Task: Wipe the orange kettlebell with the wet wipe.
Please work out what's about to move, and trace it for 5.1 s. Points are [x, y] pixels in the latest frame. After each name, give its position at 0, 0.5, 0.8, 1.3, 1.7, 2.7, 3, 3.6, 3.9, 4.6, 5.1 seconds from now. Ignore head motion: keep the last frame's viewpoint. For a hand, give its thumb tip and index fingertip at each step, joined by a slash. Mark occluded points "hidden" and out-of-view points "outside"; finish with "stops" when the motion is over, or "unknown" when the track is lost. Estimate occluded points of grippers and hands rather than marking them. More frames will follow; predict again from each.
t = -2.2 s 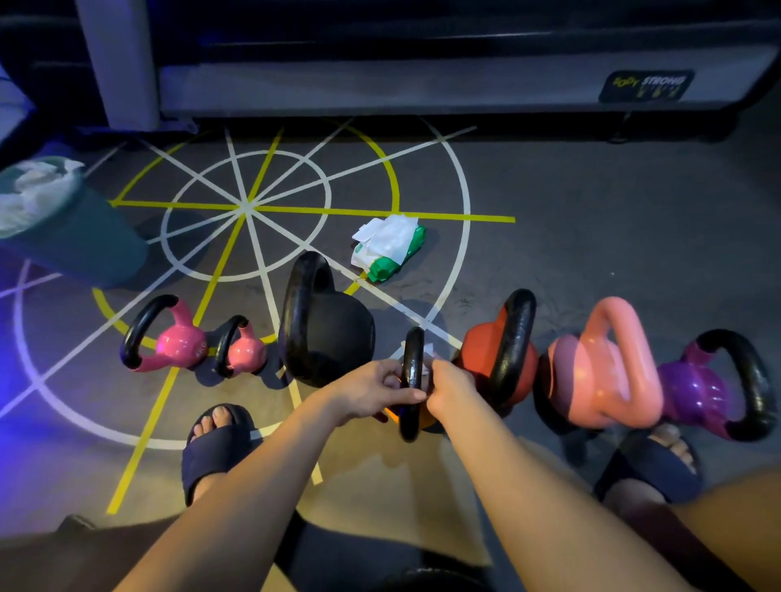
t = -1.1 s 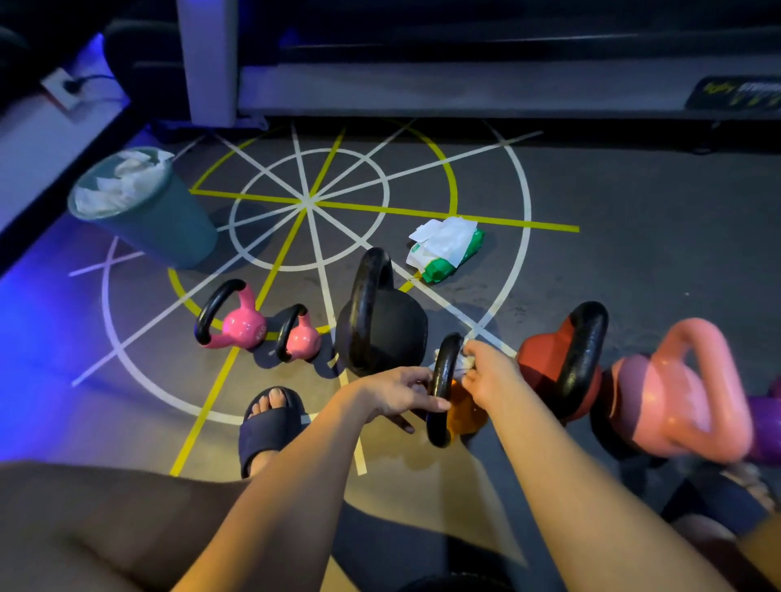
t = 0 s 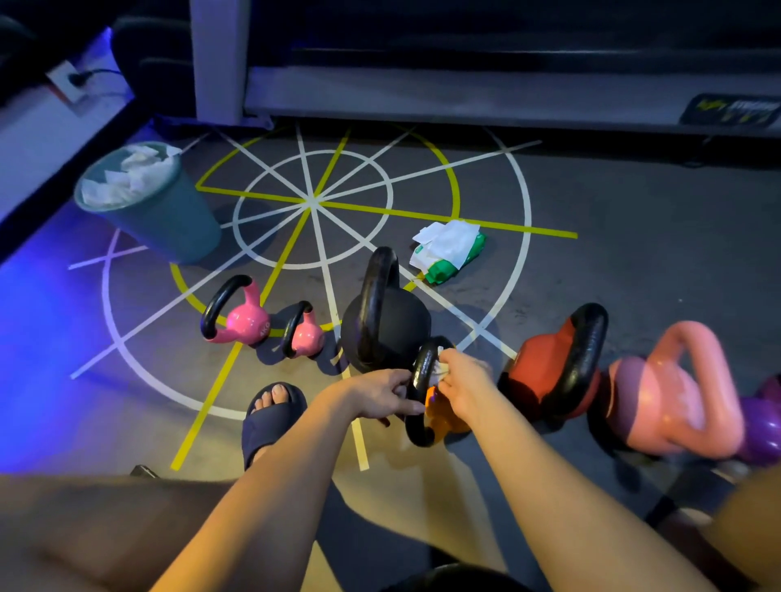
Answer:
orange kettlebell with black handle: [437, 403] [440, 401] [455, 394] [467, 390] [472, 392] [454, 394] [448, 396] [444, 389] [446, 388] [448, 384] [454, 387]
white wet wipe: [439, 367] [437, 367] [462, 356] [480, 414] [486, 430] [514, 379] [477, 368] [480, 366] [477, 362] hidden hidden
left hand: [424, 409]/[418, 399] [422, 403]/[415, 399] [458, 389]/[446, 380] [477, 396]/[444, 371] [486, 400]/[458, 362] [449, 398]/[448, 395] [439, 409]/[431, 408] [436, 398]/[429, 402] [440, 396]/[431, 400] [445, 377]/[441, 375] [450, 379]/[450, 360]
right hand: [439, 354]/[446, 358] [439, 361]/[441, 360] [465, 357]/[456, 359] [478, 402]/[461, 393] [494, 439]/[489, 444] [523, 359]/[524, 368] [491, 394]/[478, 370] [476, 400]/[480, 377] [460, 381]/[469, 355] [462, 372]/[463, 371] [463, 377]/[479, 380]

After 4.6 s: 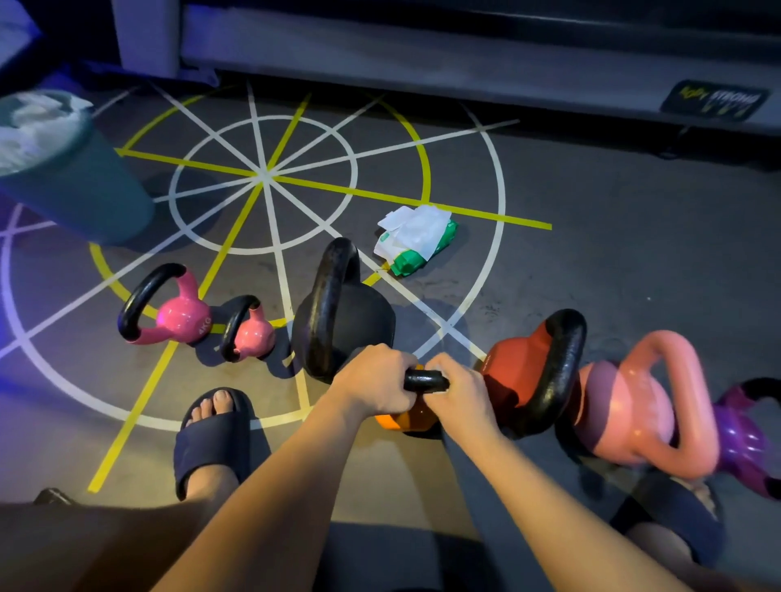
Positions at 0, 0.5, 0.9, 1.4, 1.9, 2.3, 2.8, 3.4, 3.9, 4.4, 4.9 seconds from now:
white wet wipe: hidden hidden [443, 399] [450, 409] [458, 420] [459, 396] [442, 379] [432, 379] [403, 376] [438, 391] [411, 382]
left hand: [409, 390]/[404, 388] [415, 392]/[415, 371] [417, 396]/[414, 373] [414, 384]/[410, 366] [402, 407]/[398, 384] [377, 403]/[398, 377] [375, 401]/[401, 373] [379, 407]/[400, 368] [385, 404]/[391, 360] [381, 405]/[397, 367] [378, 406]/[394, 357]
right hand: [428, 383]/[429, 384] [429, 389]/[446, 395] [429, 404]/[445, 399] [427, 397]/[431, 383] [466, 432]/[452, 400] [438, 408]/[447, 382] [430, 386]/[439, 388] [425, 385]/[434, 387] [403, 399]/[403, 369] [438, 407]/[426, 377] [420, 387]/[423, 372]

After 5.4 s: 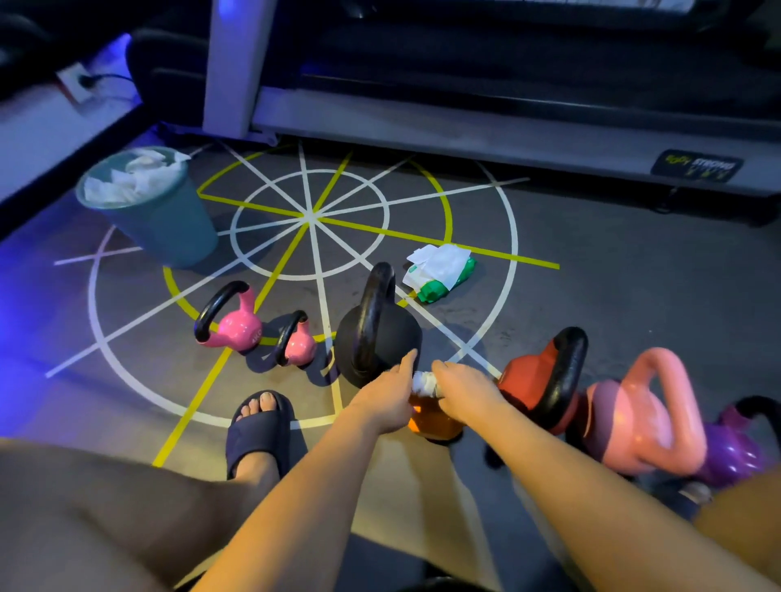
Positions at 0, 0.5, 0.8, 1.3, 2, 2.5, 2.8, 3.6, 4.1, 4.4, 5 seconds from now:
orange kettlebell with black handle: [433, 411] [445, 408] [449, 408] [462, 405] [443, 401] [443, 401] [442, 398] [448, 398] [457, 401] [448, 405] [441, 410]
white wet wipe: [425, 385] [441, 380] hidden hidden hidden hidden hidden [418, 380] [443, 376] [424, 381] [394, 396]
left hand: [405, 402]/[414, 345] [457, 400]/[458, 338] [446, 388]/[446, 378] [458, 376]/[476, 325] [427, 392]/[417, 366] [417, 394]/[414, 368] [416, 385]/[412, 377] [428, 401]/[415, 363] [445, 400]/[438, 380] [427, 407]/[424, 389] [422, 429]/[390, 392]
right hand: [444, 393]/[438, 376] [499, 399]/[495, 359] [463, 407]/[469, 393] [485, 396]/[473, 396] [462, 380]/[453, 377] [468, 377]/[460, 380] [470, 373]/[465, 378] [470, 376]/[461, 376] [474, 386]/[458, 368] [454, 382]/[440, 331] [411, 400]/[398, 377]

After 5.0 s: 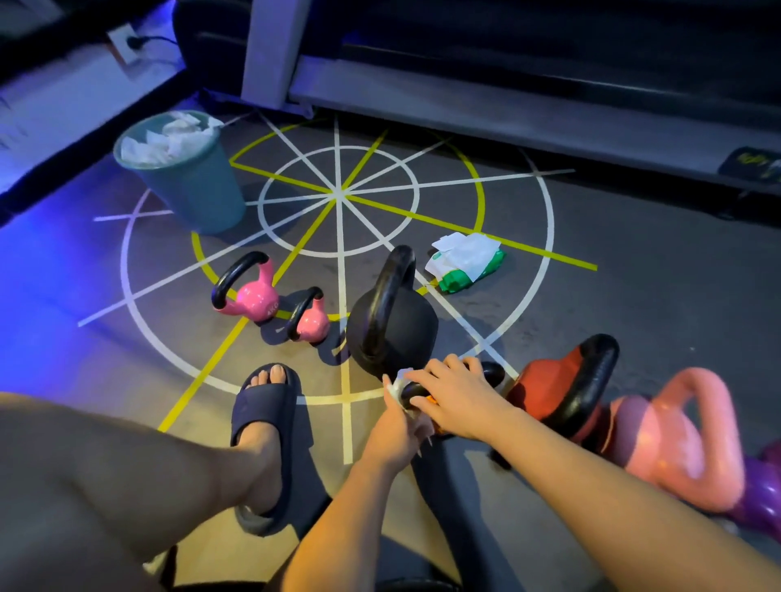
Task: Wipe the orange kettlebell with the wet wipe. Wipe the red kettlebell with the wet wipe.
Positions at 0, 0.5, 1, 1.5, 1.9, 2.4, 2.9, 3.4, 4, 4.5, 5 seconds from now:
orange kettlebell with black handle: [447, 408] [443, 414] [450, 401] [459, 402] [445, 402] [458, 395] [467, 365] [479, 364] stops
red kettlebell with black handle: [563, 392] [563, 392] [563, 392] [563, 392] [563, 392] [563, 392] [563, 392] [563, 392] [563, 392] [563, 392] [590, 402]
white wet wipe: [402, 387] [399, 403] [411, 373] [456, 341] [417, 264] [425, 274] [425, 273] [568, 238] [638, 248] [639, 247] [675, 294]
left hand: [426, 424]/[398, 382] [418, 419]/[411, 394] [435, 398]/[420, 378] [458, 342]/[454, 320] [403, 263]/[415, 249] [412, 273]/[421, 266] [412, 277]/[420, 268] [579, 215]/[560, 216] [638, 233]/[639, 239] [630, 257]/[626, 258] [626, 364]/[584, 366]
right hand: [416, 394]/[406, 368] [417, 397]/[408, 369] [478, 335]/[501, 345] [503, 341]/[501, 397] [464, 341]/[459, 352] [467, 345]/[468, 353] [473, 317]/[471, 333] [579, 280]/[593, 231] [644, 250]/[654, 249] [646, 241]/[629, 247] [677, 290]/[671, 283]

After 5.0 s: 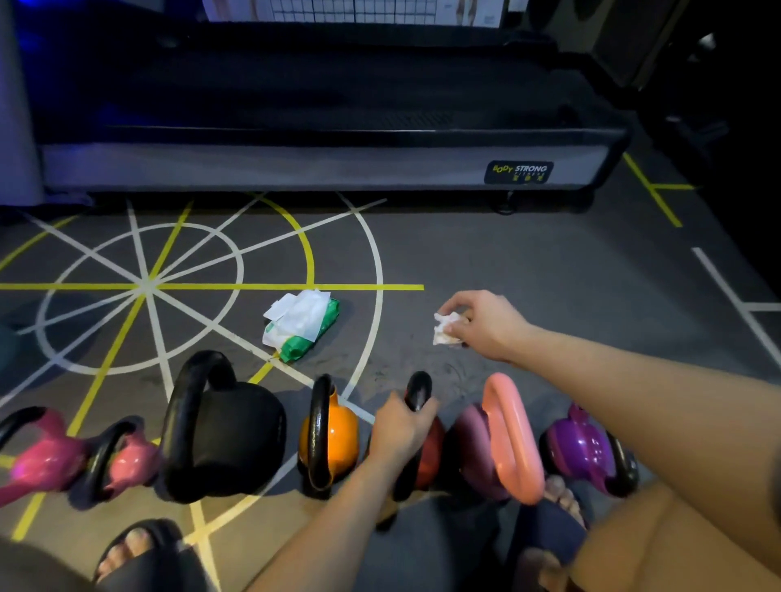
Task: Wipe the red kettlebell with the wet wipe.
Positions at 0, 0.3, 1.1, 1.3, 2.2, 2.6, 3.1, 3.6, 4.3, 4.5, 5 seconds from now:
red kettlebell with black handle: [422, 444] [414, 457] [399, 524] [380, 537] [371, 529] [375, 524] [381, 524] [390, 533] stops
white wet wipe: [448, 328] [455, 356] [443, 467] [426, 500] [436, 479] [442, 489] [439, 460] [449, 467] [444, 461] [435, 458] [434, 464]
left hand: [438, 398]/[413, 406] [439, 429]/[410, 411] [397, 530]/[398, 522] [345, 553]/[355, 538] [375, 511]/[378, 506] [390, 499]/[389, 495] [389, 504]/[389, 500] [400, 504]/[398, 502] [408, 477]/[380, 526] [405, 473]/[380, 526] [401, 473]/[379, 522]
right hand: [447, 326]/[443, 319] [460, 352]/[441, 351] [438, 472]/[435, 474] [422, 507]/[419, 499] [430, 478]/[425, 465] [438, 483]/[429, 470] [443, 466]/[432, 447] [449, 460]/[442, 446] [457, 465]/[445, 449] [449, 459]/[437, 443] [447, 470]/[434, 454]

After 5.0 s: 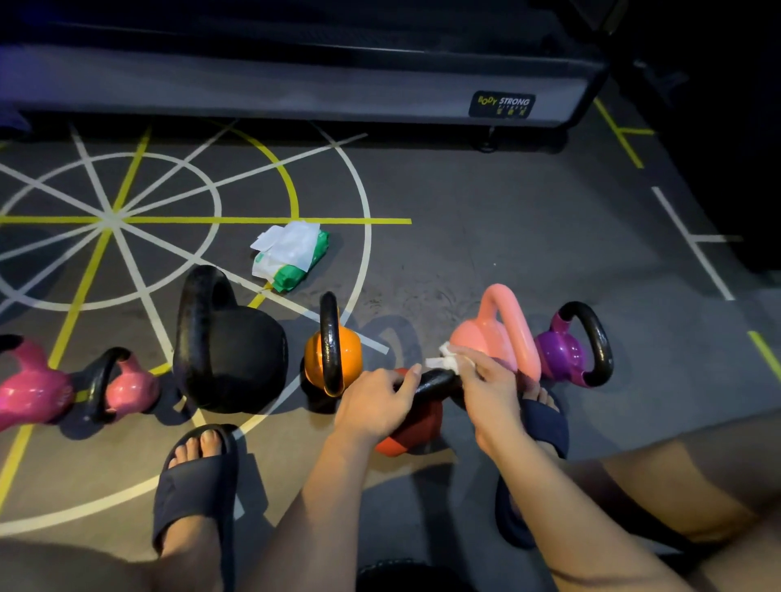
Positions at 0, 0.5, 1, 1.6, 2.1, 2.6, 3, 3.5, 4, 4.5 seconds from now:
red kettlebell with black handle: [411, 413] [411, 416] [407, 418] [407, 420] [395, 418] [400, 415] [404, 415] [391, 423] [400, 419] [400, 419]
white wet wipe: [445, 359] [456, 367] [444, 364] [428, 374] [417, 369] [431, 368] [441, 367] [432, 369] [457, 380] [442, 391]
left hand: [419, 363]/[400, 407] [410, 364]/[401, 404] [408, 374]/[402, 410] [410, 375]/[404, 413] [371, 376]/[394, 394] [360, 375]/[382, 392] [360, 384]/[386, 386] [356, 398]/[386, 402] [362, 404]/[388, 412] [363, 409]/[385, 414]
right hand: [457, 363]/[445, 350] [473, 380]/[458, 355] [460, 368]/[450, 371] [440, 392]/[432, 370] [424, 385]/[411, 372] [435, 379]/[420, 372] [453, 374]/[438, 368] [409, 403]/[387, 368] [469, 382]/[454, 357] [452, 394]/[431, 378]

